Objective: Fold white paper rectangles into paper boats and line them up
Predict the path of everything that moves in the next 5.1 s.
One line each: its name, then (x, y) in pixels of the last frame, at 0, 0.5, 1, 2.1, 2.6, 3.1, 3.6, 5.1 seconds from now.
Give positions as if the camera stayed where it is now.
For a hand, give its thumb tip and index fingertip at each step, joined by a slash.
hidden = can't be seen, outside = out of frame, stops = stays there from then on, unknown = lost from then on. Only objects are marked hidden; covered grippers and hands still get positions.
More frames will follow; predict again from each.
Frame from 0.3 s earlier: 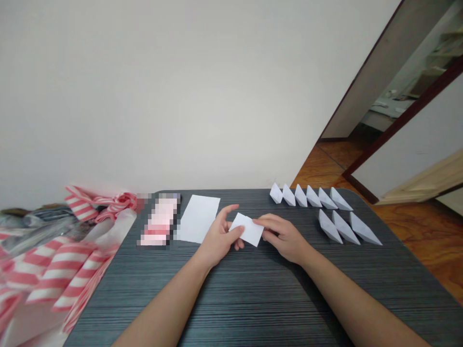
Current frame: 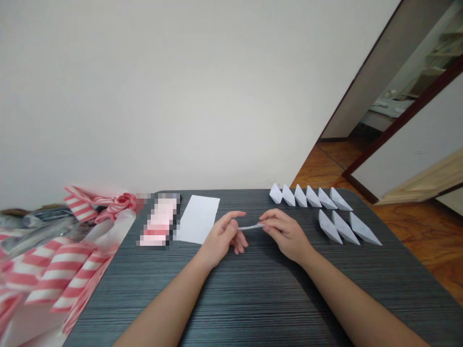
left hand: (240, 221)/(246, 215) (251, 231)/(252, 241) (249, 230)/(250, 243) (248, 229)/(249, 236) (248, 230)/(249, 238) (249, 230)/(250, 239) (250, 232)/(251, 241) (248, 229)/(250, 239)
right hand: (266, 227)/(259, 228) (263, 229)/(262, 240) (262, 230)/(252, 223) (265, 228)/(253, 221) (262, 227)/(264, 240) stops

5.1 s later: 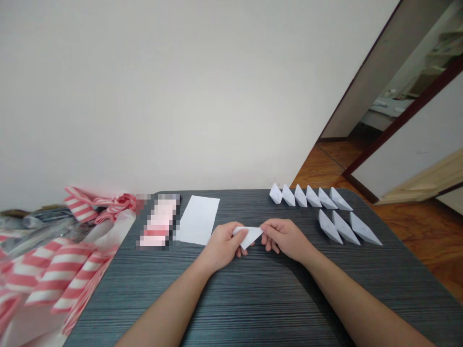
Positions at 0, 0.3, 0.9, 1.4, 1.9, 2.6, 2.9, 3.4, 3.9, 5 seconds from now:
left hand: (248, 230)/(250, 239) (248, 230)/(250, 240) (248, 231)/(250, 238) (252, 234)/(254, 243) (249, 232)/(250, 240) (244, 227)/(246, 235) (244, 226)/(245, 233) (243, 226)/(244, 231) (241, 226)/(242, 233) (252, 234)/(256, 234)
right hand: (262, 227)/(263, 240) (261, 227)/(264, 241) (260, 230)/(264, 244) (258, 235)/(259, 245) (259, 234)/(260, 245) (262, 229)/(265, 240) (263, 229)/(265, 240) (265, 226)/(267, 239) (265, 226)/(267, 235) (261, 234)/(255, 234)

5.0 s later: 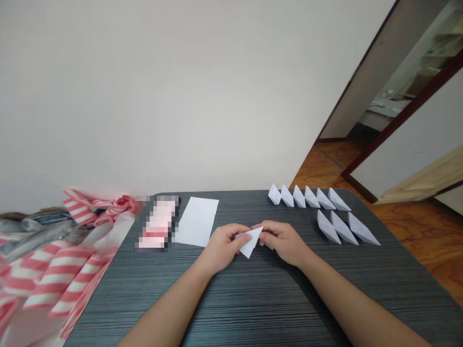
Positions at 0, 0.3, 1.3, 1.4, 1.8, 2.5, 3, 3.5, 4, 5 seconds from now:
left hand: (251, 235)/(255, 235) (251, 235)/(256, 234) (250, 234)/(249, 238) (250, 234)/(249, 238) (252, 238)/(250, 243) (250, 237)/(250, 245) (247, 230)/(248, 243) (247, 230)/(249, 240) (248, 231)/(250, 239) (249, 234)/(250, 247)
right hand: (260, 235)/(254, 235) (259, 235)/(255, 235) (258, 232)/(263, 237) (258, 232)/(263, 237) (258, 232)/(261, 237) (258, 234)/(259, 244) (261, 230)/(262, 245) (261, 230)/(263, 242) (257, 251)/(252, 230) (258, 240)/(258, 244)

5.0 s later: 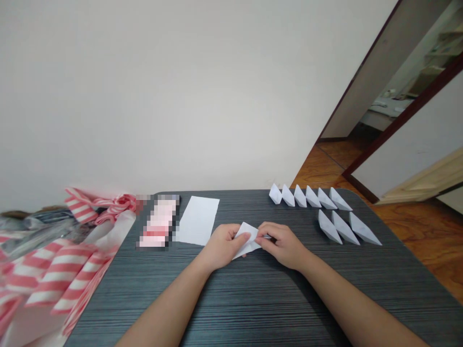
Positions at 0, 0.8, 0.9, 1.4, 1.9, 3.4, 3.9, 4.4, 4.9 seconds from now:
white folded paper: (247, 240) (251, 235) (251, 235) (251, 237) (251, 237) (254, 230) (250, 225) (248, 231) (248, 232)
left hand: (250, 233)/(250, 246) (251, 234)/(252, 238) (250, 234)/(251, 239) (253, 237)/(253, 237) (252, 238)/(252, 240) (245, 226)/(247, 231) (240, 222)/(244, 227) (250, 233)/(249, 231) (249, 231)/(247, 228)
right hand: (258, 240)/(259, 243) (260, 232)/(260, 234) (260, 232)/(260, 231) (258, 236)/(256, 226) (256, 240)/(260, 247) (261, 232)/(266, 241) stops

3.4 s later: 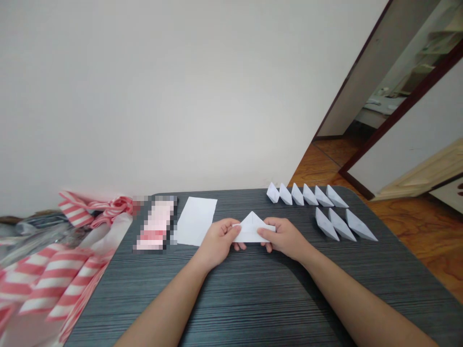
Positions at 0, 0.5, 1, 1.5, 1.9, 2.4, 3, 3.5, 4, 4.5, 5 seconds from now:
white folded paper: (252, 229) (248, 225) (246, 231) (246, 231) (248, 233) (251, 243) (257, 245) (255, 234) (251, 236) (249, 240) (245, 236)
left hand: (243, 226)/(245, 231) (238, 222)/(242, 226) (248, 232)/(247, 231) (247, 231)/(245, 228) (245, 231)/(241, 217) (250, 240)/(248, 222) (245, 230)/(251, 237) (244, 230)/(244, 234) (247, 234)/(247, 240) (248, 235)/(248, 238) (247, 230)/(246, 232)
right hand: (259, 231)/(264, 240) (261, 225)/(266, 237) (259, 230)/(264, 243) (260, 228)/(265, 241) (264, 222)/(258, 226) (260, 234)/(256, 236) (260, 232)/(253, 231) (259, 230)/(253, 223) (258, 232)/(255, 233) (259, 232)/(257, 236) (266, 238)/(251, 240)

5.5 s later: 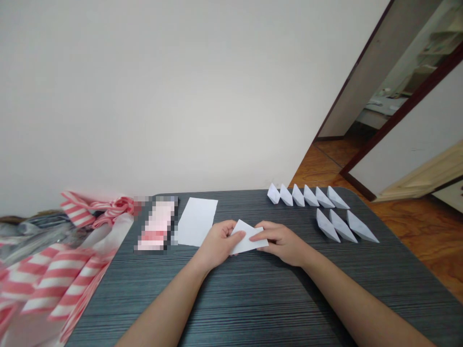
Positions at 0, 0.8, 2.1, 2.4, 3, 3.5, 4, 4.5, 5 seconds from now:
white folded paper: (246, 238) (245, 241) (250, 226) (251, 222) (250, 222) (247, 229) stops
left hand: (247, 232)/(247, 235) (247, 240)/(246, 242) (245, 232)/(245, 239) (241, 227)/(241, 228) (240, 226)/(237, 224) (248, 235)/(247, 224) (247, 232)/(247, 228) stops
right hand: (260, 248)/(249, 241) (259, 249)/(252, 250) (262, 230)/(261, 236) (264, 228)/(262, 233) (264, 225)/(263, 222) (260, 232)/(257, 225) (260, 231)/(257, 225) (259, 232)/(259, 240) (258, 232)/(260, 241)

